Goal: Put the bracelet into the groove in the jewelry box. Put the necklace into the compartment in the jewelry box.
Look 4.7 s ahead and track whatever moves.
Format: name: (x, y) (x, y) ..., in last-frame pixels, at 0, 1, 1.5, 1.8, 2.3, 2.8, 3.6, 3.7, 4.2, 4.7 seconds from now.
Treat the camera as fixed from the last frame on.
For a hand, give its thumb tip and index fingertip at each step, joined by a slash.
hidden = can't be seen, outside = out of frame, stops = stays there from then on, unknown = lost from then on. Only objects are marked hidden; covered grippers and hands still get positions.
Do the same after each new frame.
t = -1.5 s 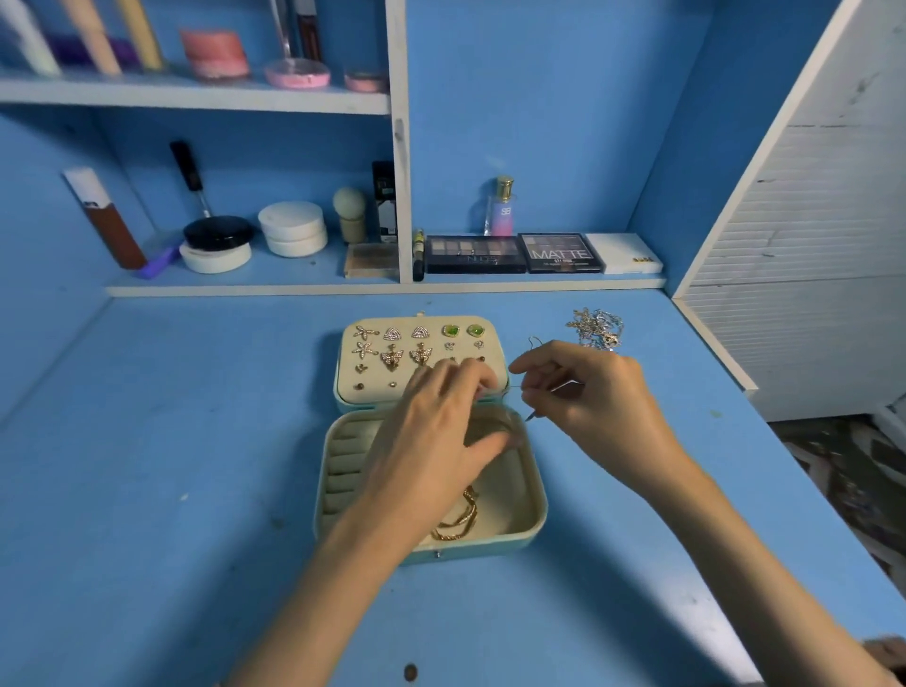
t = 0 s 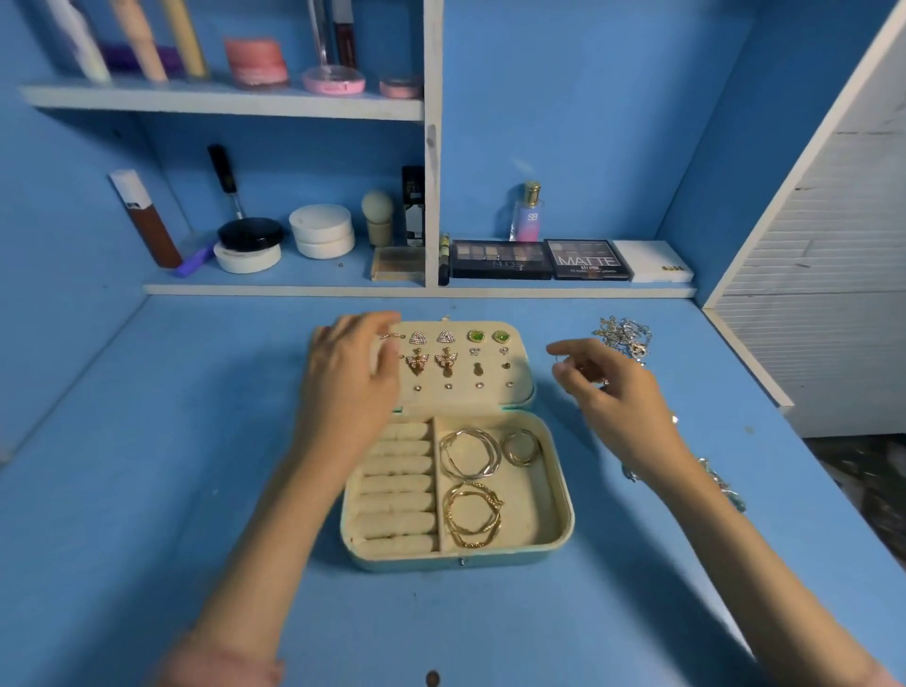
teal jewelry box: (456, 450) (453, 442) (448, 470) (451, 464) (453, 459) (467, 450) (459, 439) stops
left hand: (388, 335)/(395, 313) (351, 323)/(361, 307) (349, 439)/(359, 421) (343, 491)/(362, 465) (339, 439)/(353, 421) (368, 342)/(370, 352) (374, 333)/(393, 315) stops
right hand: (558, 362)/(543, 351) (543, 329)/(537, 321) (563, 417)/(559, 413) (562, 465)/(559, 460) (577, 430)/(558, 430) (525, 367)/(518, 350) (528, 361)/(528, 327) (528, 361)/(526, 329) (604, 297)/(594, 293) (581, 370)/(591, 366)

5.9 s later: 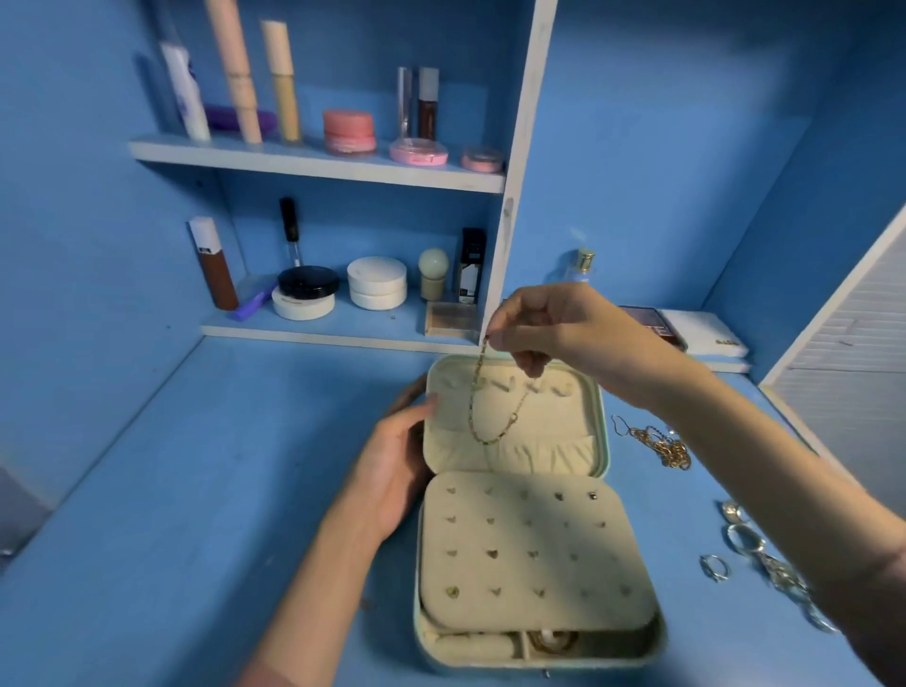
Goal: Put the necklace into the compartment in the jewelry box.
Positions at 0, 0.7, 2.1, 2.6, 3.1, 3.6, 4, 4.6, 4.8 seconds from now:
thick gold link chain: (491, 418) (456, 414) stops
thin gold chain necklace: hidden hidden hidden hidden hidden (656, 440) (647, 436) (639, 401) (618, 387)
right hand: (491, 342)/(493, 345) (490, 402)/(476, 400) (500, 420)/(468, 419) (497, 428)/(459, 444) (524, 416)/(500, 427) (638, 452)/(654, 448) (642, 434)/(659, 434) (664, 367)/(667, 380) (658, 323)/(662, 332)

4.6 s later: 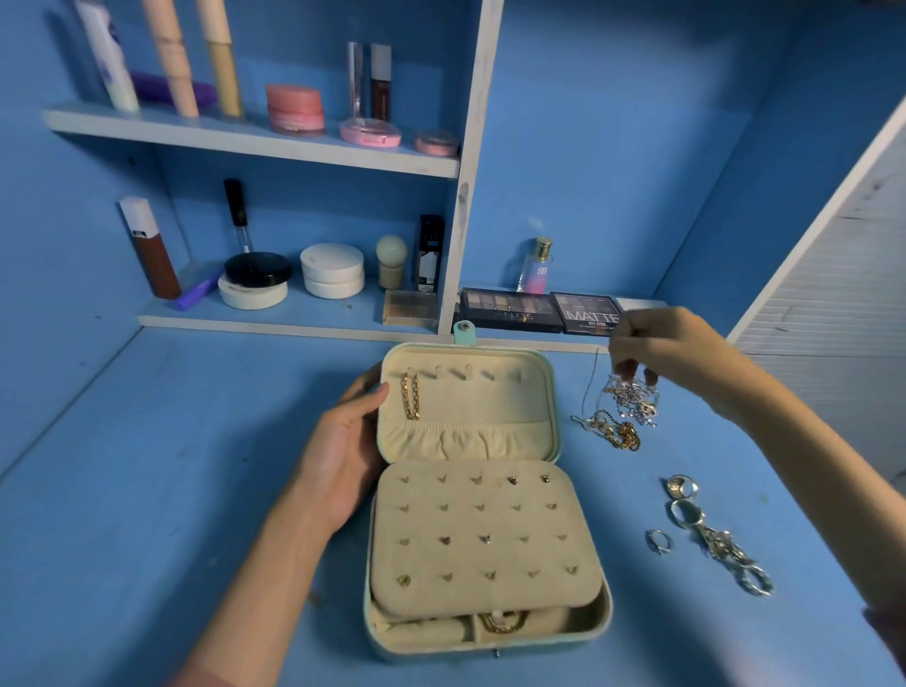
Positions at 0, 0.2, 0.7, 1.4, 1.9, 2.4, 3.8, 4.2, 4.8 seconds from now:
thin gold chain necklace: (590, 385) (569, 372) (460, 412) (453, 401) (444, 399) stops
right hand: (614, 352)/(617, 365) (607, 308)/(610, 317) (468, 319)/(464, 323) (469, 374)/(459, 380) (460, 441)/(497, 433) (461, 446)/(442, 396) (469, 440)/(449, 396) (576, 360)/(574, 365) (601, 428)/(595, 427)

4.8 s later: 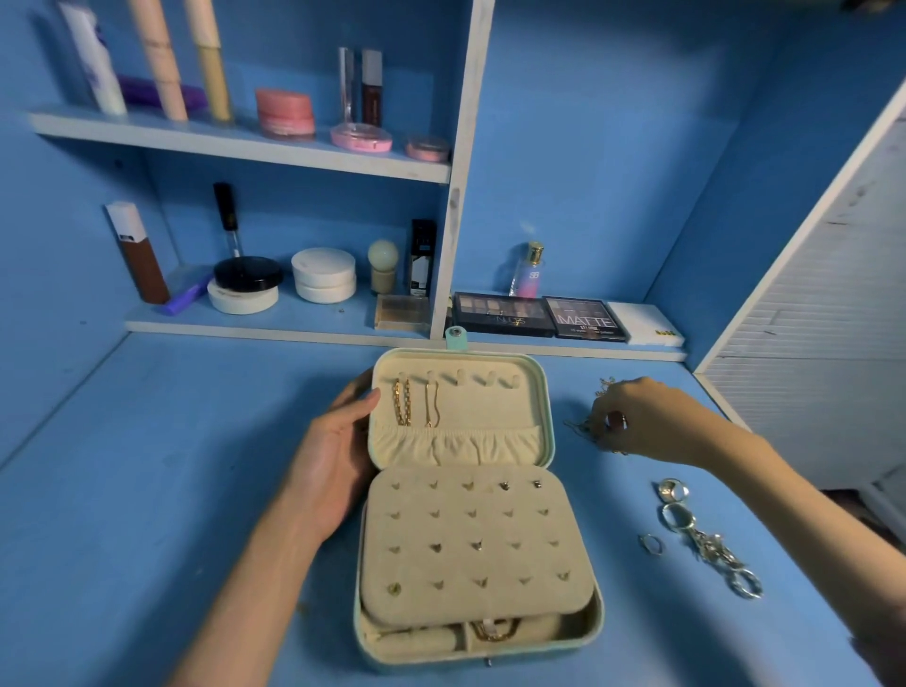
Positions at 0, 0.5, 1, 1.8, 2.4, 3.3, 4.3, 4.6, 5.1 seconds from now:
gold pendant necklace: (606, 429) (608, 421) (556, 367) (465, 403) stops
right hand: (593, 432)/(587, 431) (607, 393)/(608, 399) (554, 308)/(565, 309) (487, 366)/(483, 377) (490, 437)/(505, 443) (489, 441)/(461, 408) (495, 438)/(464, 407) (568, 370)/(557, 367) (607, 429)/(604, 427)

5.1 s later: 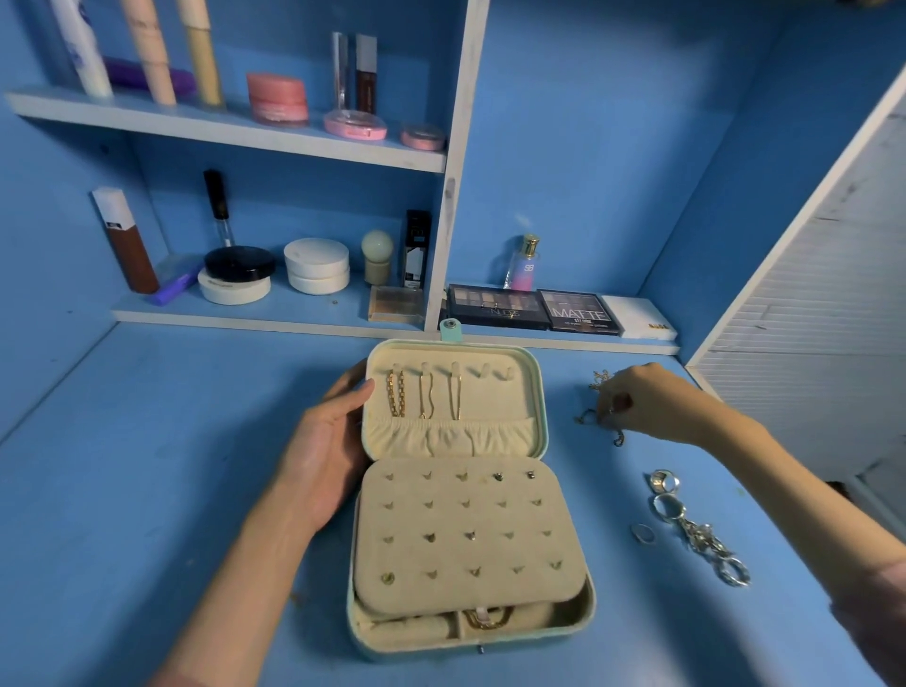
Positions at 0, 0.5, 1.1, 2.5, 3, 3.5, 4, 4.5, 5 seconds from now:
dark gold chain necklace: (603, 422) (590, 402) (495, 383) (472, 395) (483, 401) stops
right hand: (600, 421)/(597, 420) (601, 372)/(603, 383) (510, 321)/(512, 322) (494, 427)/(489, 426) (490, 430)/(476, 419) (498, 439)/(488, 444) (505, 425)/(482, 395) (506, 428)/(494, 430) (500, 434)/(501, 434)

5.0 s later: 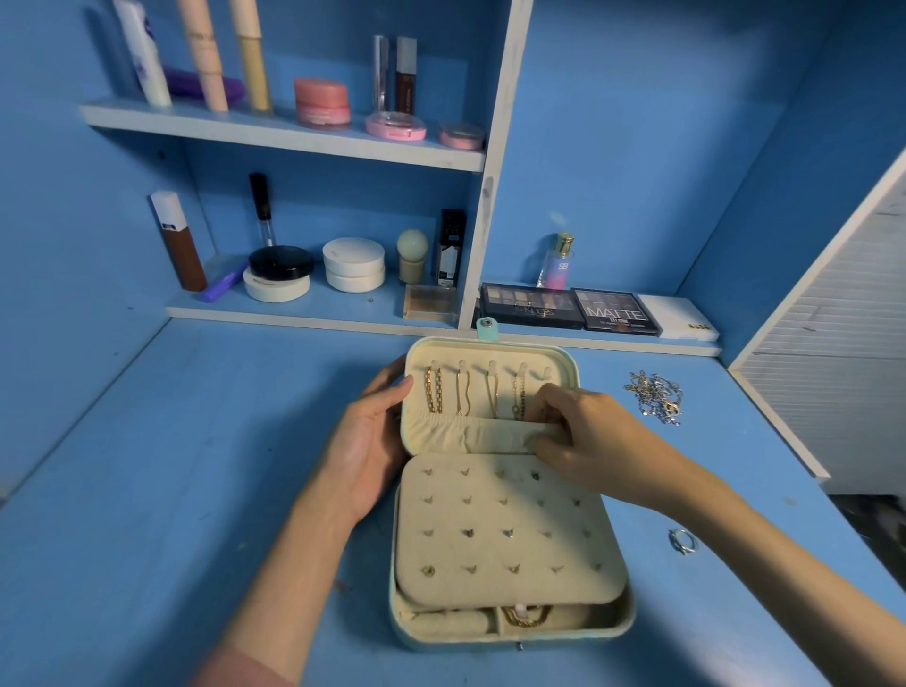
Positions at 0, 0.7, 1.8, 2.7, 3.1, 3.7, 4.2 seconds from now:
thin silver necklace: (655, 397) (655, 397) (662, 382) (651, 343) (611, 338) (564, 381) (561, 409)
right hand: (537, 433)/(538, 433) (631, 335)/(615, 334) (677, 359)/(672, 365) (646, 237)/(625, 213) (612, 245)/(601, 216) (571, 315)/(547, 306) (600, 391)/(582, 396)

